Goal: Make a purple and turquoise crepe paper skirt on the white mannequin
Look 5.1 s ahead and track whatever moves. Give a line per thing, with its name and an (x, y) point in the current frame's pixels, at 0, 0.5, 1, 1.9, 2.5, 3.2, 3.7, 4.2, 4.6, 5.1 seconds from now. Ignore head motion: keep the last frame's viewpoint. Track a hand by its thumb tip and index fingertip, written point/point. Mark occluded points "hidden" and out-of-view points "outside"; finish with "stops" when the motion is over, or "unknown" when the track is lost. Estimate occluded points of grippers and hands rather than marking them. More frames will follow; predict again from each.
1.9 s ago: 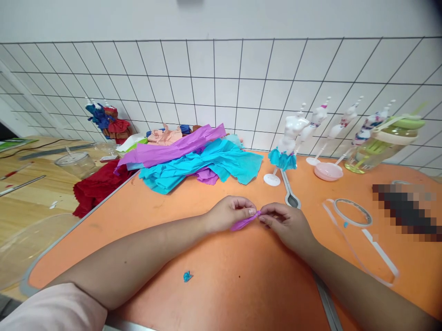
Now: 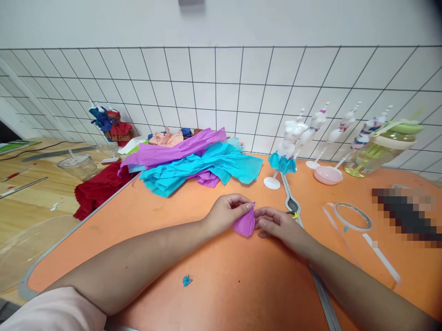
small pleated purple crepe paper piece: (245, 223) (254, 218) (260, 213) (252, 219) (254, 209) (255, 217) (256, 211) (251, 226) (253, 218) (255, 222)
left hand: (256, 206)/(254, 208) (250, 203)/(248, 199) (242, 189)/(243, 192) (254, 207)/(251, 210) (247, 193)/(248, 193) (252, 199)/(253, 200) (254, 203)/(256, 201) (260, 216)/(259, 217) (260, 222)/(255, 220) (254, 205)/(250, 211)
right hand: (259, 218)/(254, 217) (252, 218)/(256, 221) (259, 213)/(262, 217) (259, 213)/(259, 214) (258, 216)/(260, 197) (265, 207)/(260, 202) (261, 209)/(263, 209) (261, 209)/(259, 206) (264, 207)/(264, 208) (266, 208)/(266, 208)

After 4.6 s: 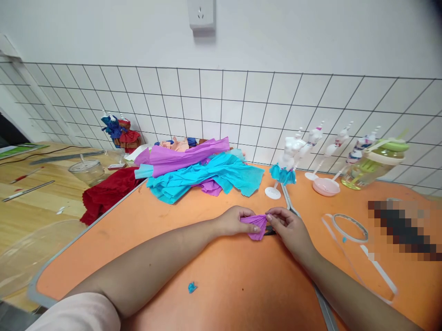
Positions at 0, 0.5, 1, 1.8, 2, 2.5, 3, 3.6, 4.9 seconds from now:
small pleated purple crepe paper piece: (256, 226) (258, 231) (258, 227) (262, 226) (264, 226) (258, 239) (266, 240) (260, 195) (255, 196)
white mini mannequin with turquoise skirt: (285, 165) (285, 165) (285, 165) (285, 165) (285, 165) (285, 165) (275, 155) (253, 184) (252, 182)
left hand: (263, 231)/(257, 228) (258, 213)/(253, 219) (261, 220)/(256, 223) (263, 225)/(255, 224) (263, 227)/(255, 225) (285, 166)/(263, 143) (293, 147)/(283, 150) (260, 168)/(263, 170) (256, 192)/(263, 169)
right hand: (266, 216)/(267, 217) (269, 217)/(268, 217) (269, 218)/(264, 211) (265, 219)/(261, 211) (267, 216)/(265, 216) (262, 235)/(259, 235) (271, 237)/(269, 237) (268, 184)/(266, 185) (261, 186)/(261, 186)

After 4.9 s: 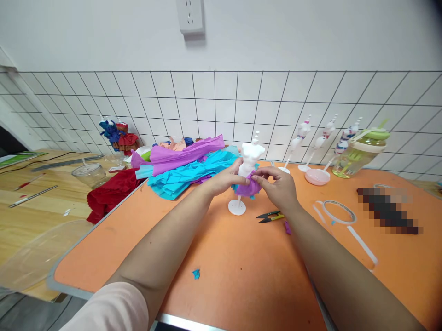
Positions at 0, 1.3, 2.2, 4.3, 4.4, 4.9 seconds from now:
left hand: (248, 182)/(255, 161) (255, 180)/(257, 161) (258, 183)/(260, 165) unknown
right hand: (253, 177)/(253, 177) (253, 175)/(258, 171) (254, 173)/(256, 169) (254, 194)/(247, 188) (254, 192)/(246, 185) (252, 194)/(248, 193)

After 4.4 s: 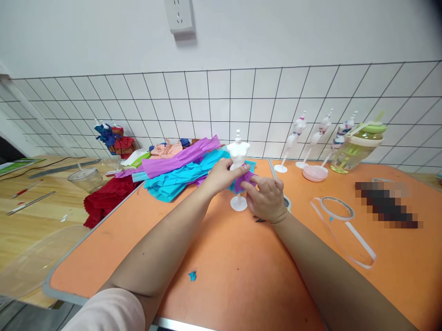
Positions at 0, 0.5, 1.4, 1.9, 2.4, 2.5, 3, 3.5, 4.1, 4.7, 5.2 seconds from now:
small pleated purple crepe paper piece: (243, 182) (243, 182) (242, 175) (246, 176) (239, 181) (238, 181) (236, 183) (253, 164) (258, 160) (250, 158) (247, 165)
white mini mannequin with turquoise skirt: (238, 172) (237, 171) (233, 169) (233, 170) (233, 171) (234, 171) (236, 169) (252, 156) (255, 154) (241, 152) (239, 159)
left hand: (251, 166)/(245, 170) (250, 165)/(242, 171) (243, 160)/(234, 165) (241, 159)/(232, 170) (242, 166)/(239, 163) (243, 168)/(240, 163) (242, 169)/(238, 154) (260, 149)/(254, 141) (264, 143)/(255, 137) (248, 138)/(236, 131) (248, 145)/(235, 140)
right hand: (250, 192)/(241, 185) (247, 193)/(243, 193) (248, 180)/(250, 188) (243, 186)/(244, 187) (261, 185)/(261, 180) (258, 186)/(256, 179) (260, 187)/(259, 184) (224, 227)/(219, 228) (226, 223)/(222, 224) (257, 181)/(254, 174) (249, 179)/(252, 181)

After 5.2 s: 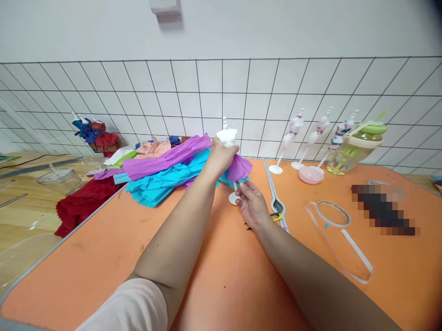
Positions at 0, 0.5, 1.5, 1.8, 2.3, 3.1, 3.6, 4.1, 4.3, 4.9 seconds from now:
small pleated purple crepe paper piece: (239, 168) (241, 168) (256, 166) stops
white mini mannequin with turquoise skirt: (230, 161) (233, 161) (254, 158) stops
yellow and black thread snips: (276, 217) (276, 217) (276, 217) (276, 217) (276, 217) (264, 223) (284, 225) (284, 225) (261, 216) (264, 214)
small turquoise crepe paper sheet: (234, 177) (234, 177) (234, 177) (234, 177) (234, 177) (223, 213) (230, 241) (228, 229) (227, 219) (225, 212)
left hand: (240, 146)/(226, 140) (241, 147)/(230, 139) (265, 147)/(250, 132) (233, 158)/(229, 145) (213, 203)/(215, 193) (215, 229)/(220, 230) (223, 251)/(209, 251) (231, 233)/(232, 214) (228, 238)/(230, 209) (227, 234)/(222, 208)
right hand: (240, 184)/(243, 186) (236, 192)/(233, 196) (213, 231)/(214, 230) (215, 233)/(213, 228) (226, 215)/(228, 214) (280, 223)/(271, 219) (243, 230)/(234, 215) (240, 228)/(239, 210) (258, 215)/(263, 210) (266, 221)/(263, 218)

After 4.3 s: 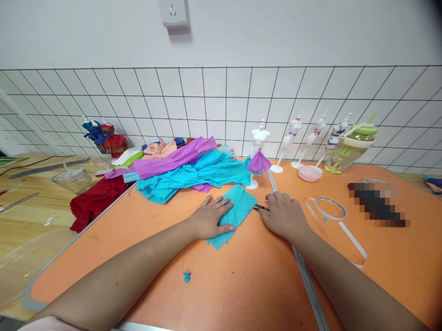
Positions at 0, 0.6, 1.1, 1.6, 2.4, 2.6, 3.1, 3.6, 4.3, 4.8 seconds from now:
yellow and black thread snips: (264, 210) (267, 208) (255, 223) (250, 220) (261, 216) (272, 201) (246, 213) stops
small turquoise crepe paper sheet: (233, 213) (231, 206) (229, 203) (228, 200) (234, 204) (228, 210) stops
large turquoise crepe paper sheet: (187, 176) (187, 176) (187, 176) (187, 176) (187, 176) (190, 175) (201, 151) (203, 153) (202, 169) (196, 183)
large purple crepe paper sheet: (172, 159) (172, 159) (172, 159) (172, 159) (172, 159) (172, 159) (196, 137) (176, 147) (174, 156) (174, 156)
left hand: (234, 230)/(235, 204) (233, 226)/(228, 203) (228, 224)/(224, 223) (225, 213)/(222, 215) (227, 216)/(230, 217) (209, 190)/(212, 180) (195, 141)/(190, 142) (199, 169)/(198, 141) (185, 166)/(181, 157) (194, 199)/(193, 200)
right hand: (261, 209)/(265, 205) (269, 214)/(266, 212) (252, 220)/(247, 225) (249, 213)/(241, 221) (258, 212)/(268, 215) (269, 205)/(275, 205) (244, 217)/(242, 205) stops

